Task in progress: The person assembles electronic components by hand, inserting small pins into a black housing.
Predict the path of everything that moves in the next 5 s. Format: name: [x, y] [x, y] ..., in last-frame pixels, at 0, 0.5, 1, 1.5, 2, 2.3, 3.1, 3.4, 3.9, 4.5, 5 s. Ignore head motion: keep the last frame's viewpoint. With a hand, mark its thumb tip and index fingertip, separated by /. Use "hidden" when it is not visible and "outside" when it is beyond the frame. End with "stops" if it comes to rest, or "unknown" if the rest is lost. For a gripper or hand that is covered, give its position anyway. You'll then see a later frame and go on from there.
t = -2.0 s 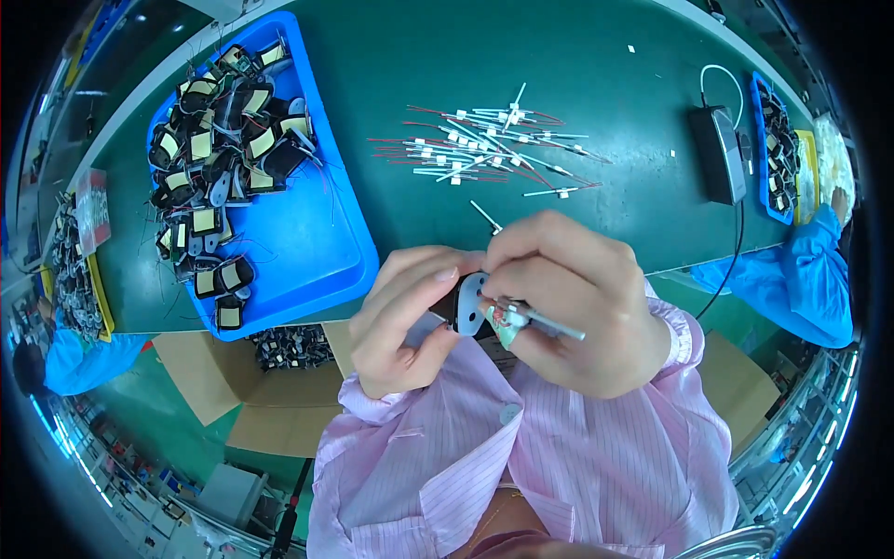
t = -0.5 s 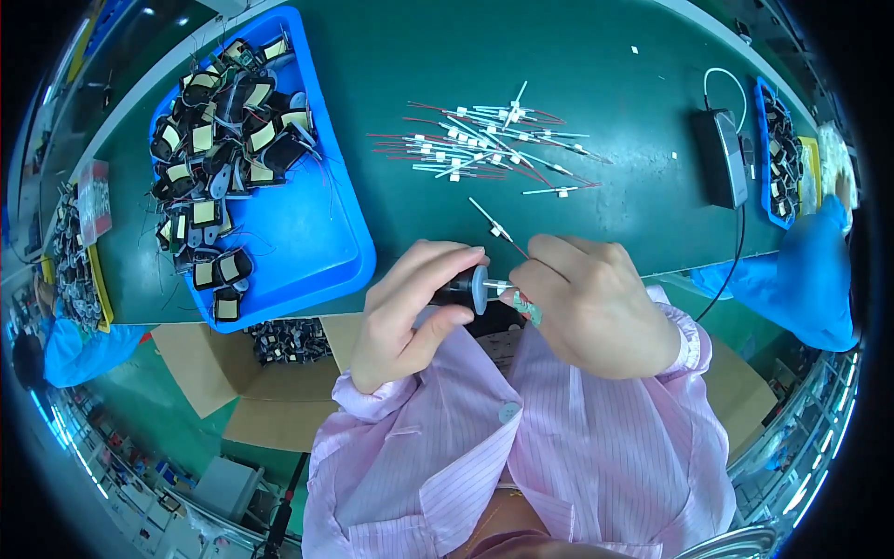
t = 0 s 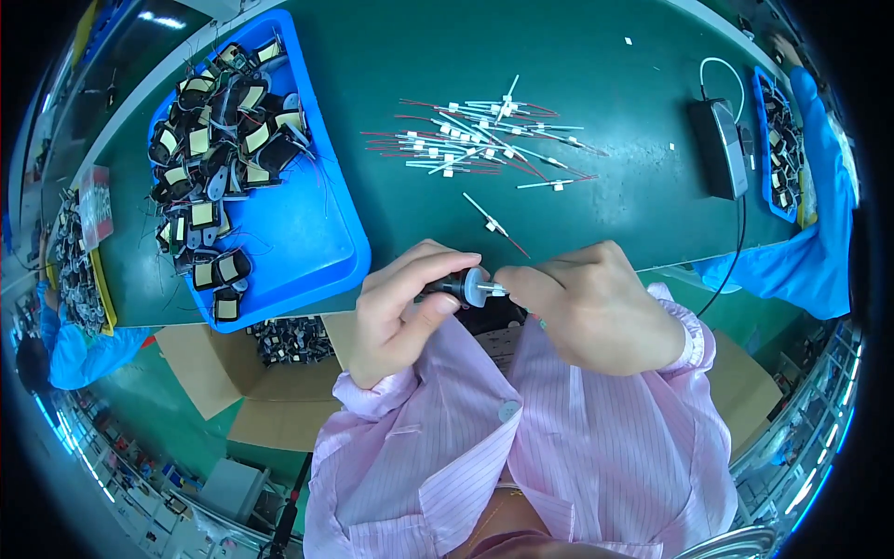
black housing with grey end cap: [462, 286] [460, 275] [454, 268] [461, 264] [454, 246] [441, 249] [410, 92] outside outside hidden hidden
white pin with red wires: [496, 289] [493, 274] [490, 269] [484, 262] [482, 245] [475, 243] [467, 88] outside outside hidden hidden
black housing with grey end cap: [232, 266] [232, 266] [232, 266] [232, 266] [232, 266] [232, 266] [232, 266] [232, 272] [248, 261] [375, 275] [398, 282]
white pin with red wires: [492, 225] [492, 225] [492, 225] [492, 225] [492, 225] [492, 225] [492, 225] [492, 225] [492, 225] [472, 196] [501, 250]
left hand: [466, 301]/[472, 253] [444, 280]/[459, 243] [464, 294]/[457, 242] [482, 289]/[467, 243] [474, 269]/[465, 217] [464, 267]/[455, 220] [298, 247]/[249, 230] [231, 266]/[209, 263] [244, 266]/[229, 273] [343, 288]/[344, 230] [414, 275]/[422, 282]
right hand: [536, 303]/[533, 290] [544, 287]/[540, 274] [539, 285]/[520, 270] [518, 286]/[513, 274] [523, 263]/[504, 254] [519, 256]/[500, 248] [504, 89]/[479, 88] outside [525, 93]/[512, 89] [509, 223]/[500, 204] [508, 233]/[500, 228]

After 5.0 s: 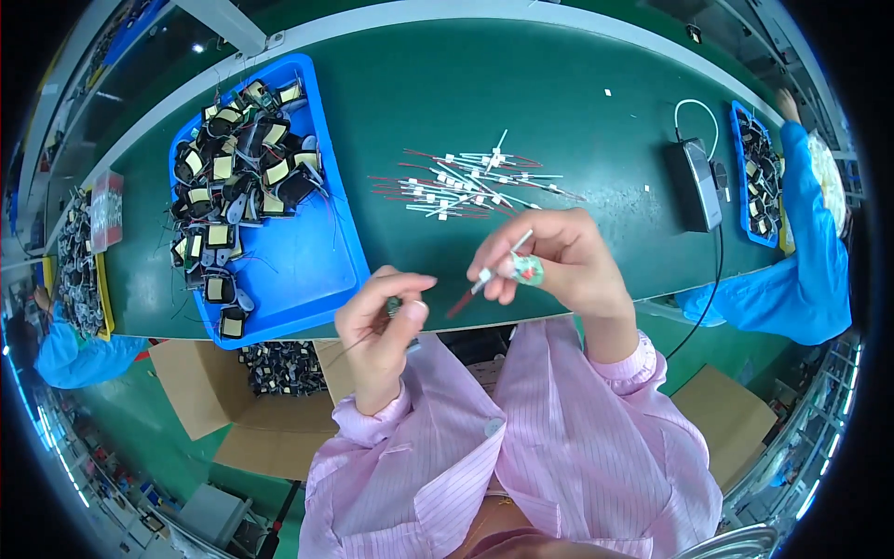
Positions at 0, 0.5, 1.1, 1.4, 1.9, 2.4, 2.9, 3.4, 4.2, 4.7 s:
black housing with grey end cap: [397, 307] [430, 326] [428, 331] [426, 314] [446, 275] [439, 304] [439, 303] [446, 303] [443, 312] [438, 315]
white pin with red wires: [485, 277] [496, 297] [507, 297] [522, 288] [518, 297] [525, 300] [548, 266] [537, 294] [520, 311] [511, 316]
left hand: [411, 300]/[418, 307] [469, 321]/[476, 316] [464, 318]/[462, 312] [463, 311]/[462, 311] [431, 285]/[433, 242] [439, 317]/[431, 268] [447, 317]/[419, 303] [454, 307]/[438, 302] [453, 311]/[432, 312] [449, 313]/[426, 315]
right hand: [492, 265]/[486, 261] [515, 281]/[505, 287] [481, 331]/[484, 310] [493, 318]/[487, 302] [483, 329]/[479, 317] [495, 332]/[491, 323] [510, 294]/[502, 281] [494, 302]/[497, 290] [482, 319]/[488, 300] [476, 320]/[482, 301]

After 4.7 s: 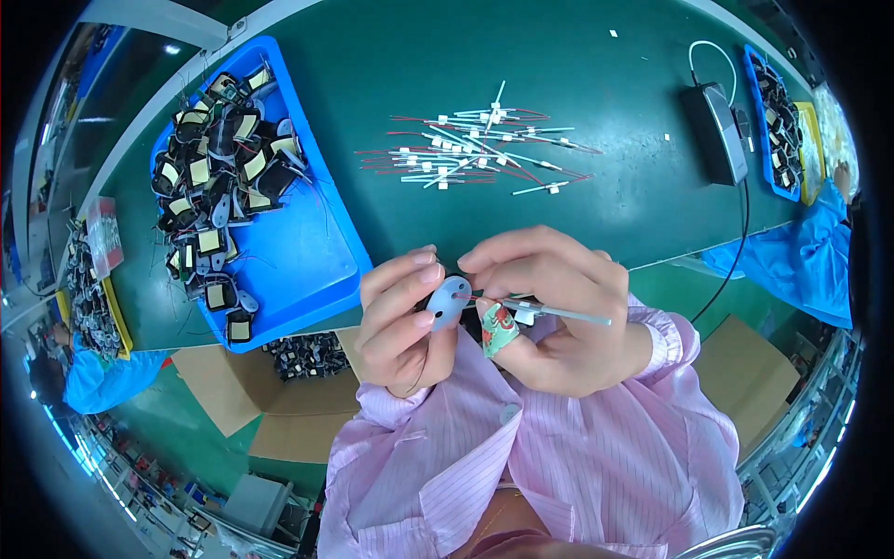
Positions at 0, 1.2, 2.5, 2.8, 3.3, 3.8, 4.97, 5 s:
black housing with grey end cap: [446, 303] [426, 304] hidden [434, 295] [431, 295] [409, 297] [403, 279] [409, 278]
white pin with red wires: [525, 312] [494, 318] [493, 315] [496, 312] [479, 308] [463, 305] [462, 269] [465, 269]
right hand: [487, 309]/[492, 289] [477, 309]/[474, 294] [474, 312]/[475, 290] [479, 311]/[477, 289] [470, 305]/[467, 284] [477, 308]/[463, 277] [519, 275]/[492, 260] [519, 278]/[495, 260]

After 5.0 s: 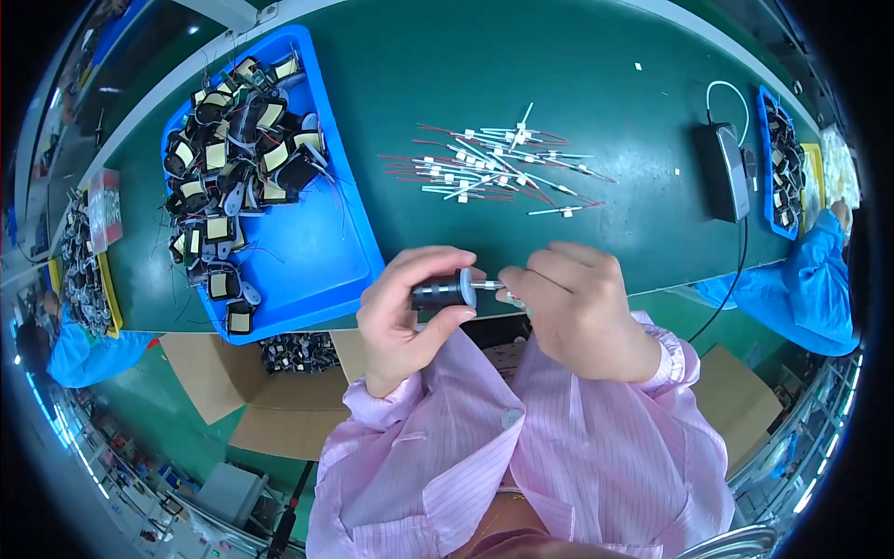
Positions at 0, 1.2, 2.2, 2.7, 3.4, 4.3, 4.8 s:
black housing with grey end cap: [446, 292] [458, 291] [431, 285] outside outside outside hidden
white pin with red wires: [490, 285] [482, 292] [473, 281] outside stops
black housing with grey end cap: [296, 172] [296, 172] [296, 172] [296, 172] [300, 176] [404, 245] [467, 276]
white pin with red wires: hidden hidden hidden hidden hidden [522, 181] [500, 288]
left hand: [472, 311]/[449, 262] [465, 310]/[459, 270] [454, 292]/[426, 219] [350, 235]/[333, 219] [318, 183]/[294, 168] [401, 250]/[415, 235] [468, 289]/[471, 295]
right hand: [530, 296]/[511, 277] [516, 314]/[497, 288] [521, 285]/[515, 278] outside [522, 176]/[505, 168] [547, 198]/[544, 180] [544, 274]/[550, 283]

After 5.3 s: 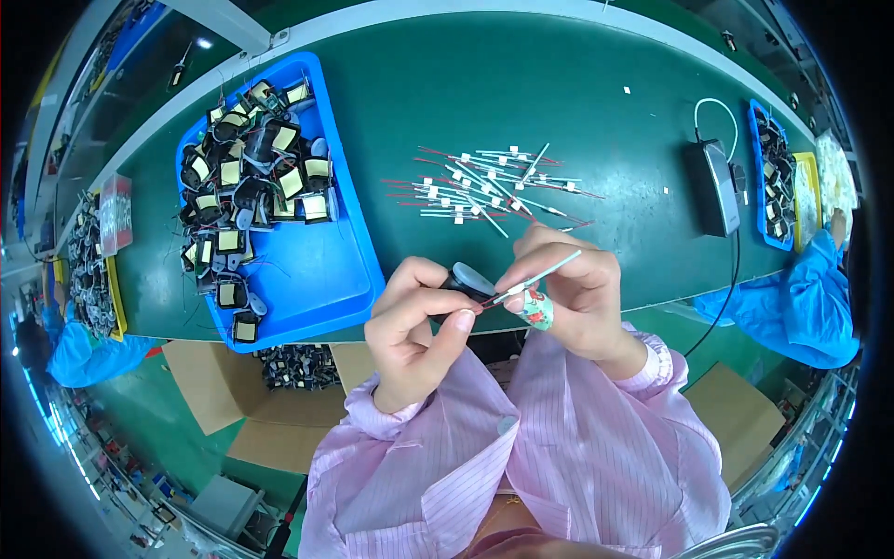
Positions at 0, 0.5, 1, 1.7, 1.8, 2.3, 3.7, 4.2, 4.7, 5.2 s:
black housing with grey end cap: [465, 286] [470, 309] [469, 344] [436, 332] [435, 331] [443, 348] [435, 355] [434, 356] stops
white pin with red wires: [515, 291] [535, 320] [562, 300] [565, 315] [565, 314] [547, 340] [502, 376] [501, 367] [496, 364] [474, 352]
left hand: [474, 316]/[471, 305] [485, 338]/[486, 325] [494, 404]/[447, 352] [405, 366]/[445, 308] [410, 364]/[442, 302] [463, 389]/[439, 317] [459, 383]/[432, 324] [455, 385]/[431, 324] [446, 389]/[427, 323] [450, 381]/[425, 316]
right hand: [500, 312]/[499, 287] [500, 343]/[502, 327] [517, 328]/[517, 310] [511, 344]/[510, 317] [511, 343]/[511, 317] [494, 357]/[503, 337] [470, 365]/[484, 348] [484, 362]/[488, 348] [464, 366]/[468, 343] [465, 354]/[470, 333]

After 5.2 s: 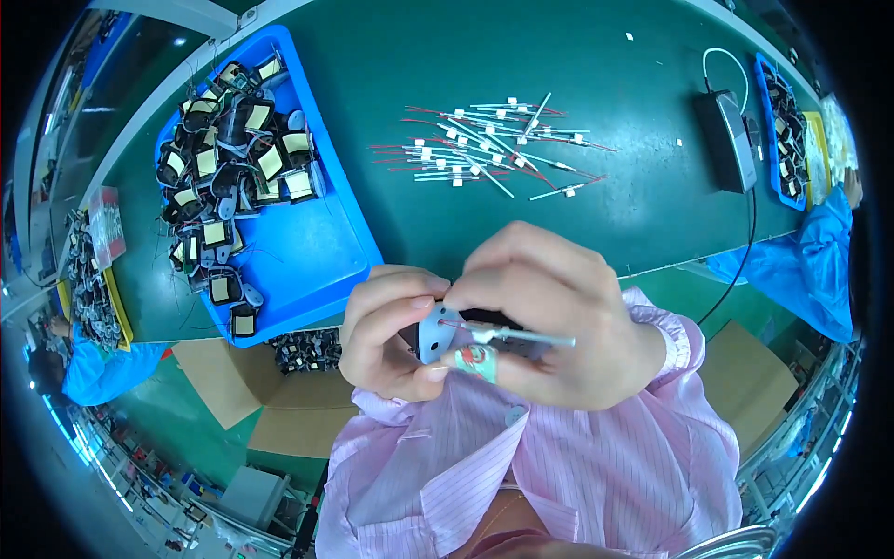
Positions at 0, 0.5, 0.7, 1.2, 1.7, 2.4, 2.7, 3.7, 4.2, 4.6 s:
black housing with grey end cap: [434, 333] [452, 317] [447, 304] [444, 298] [447, 293] [460, 303] [466, 279] outside stops
white pin with red wires: [485, 333] [461, 328] [464, 303] [469, 289] [471, 283] [480, 297] [482, 276] outside stops
black housing with grey end cap: [300, 183] [300, 183] [300, 183] [300, 183] [300, 183] [300, 183] [300, 183] [302, 193] [303, 206] [301, 247]
left hand: [460, 366]/[425, 295] [486, 342]/[439, 294] [474, 343]/[425, 293] [456, 325]/[439, 268] [459, 316]/[441, 260] [476, 302]/[460, 265] [479, 300]/[463, 258] [336, 204]/[327, 173] [327, 212]/[319, 182] [291, 259]/[284, 239]
right hand: [474, 336]/[479, 313] [503, 329]/[481, 319] [508, 303]/[489, 284] [511, 297]/[496, 272] [513, 294]/[499, 269] [518, 306]/[511, 291] [522, 297]/[510, 284] outside [531, 104]/[513, 100] [536, 97]/[524, 85]

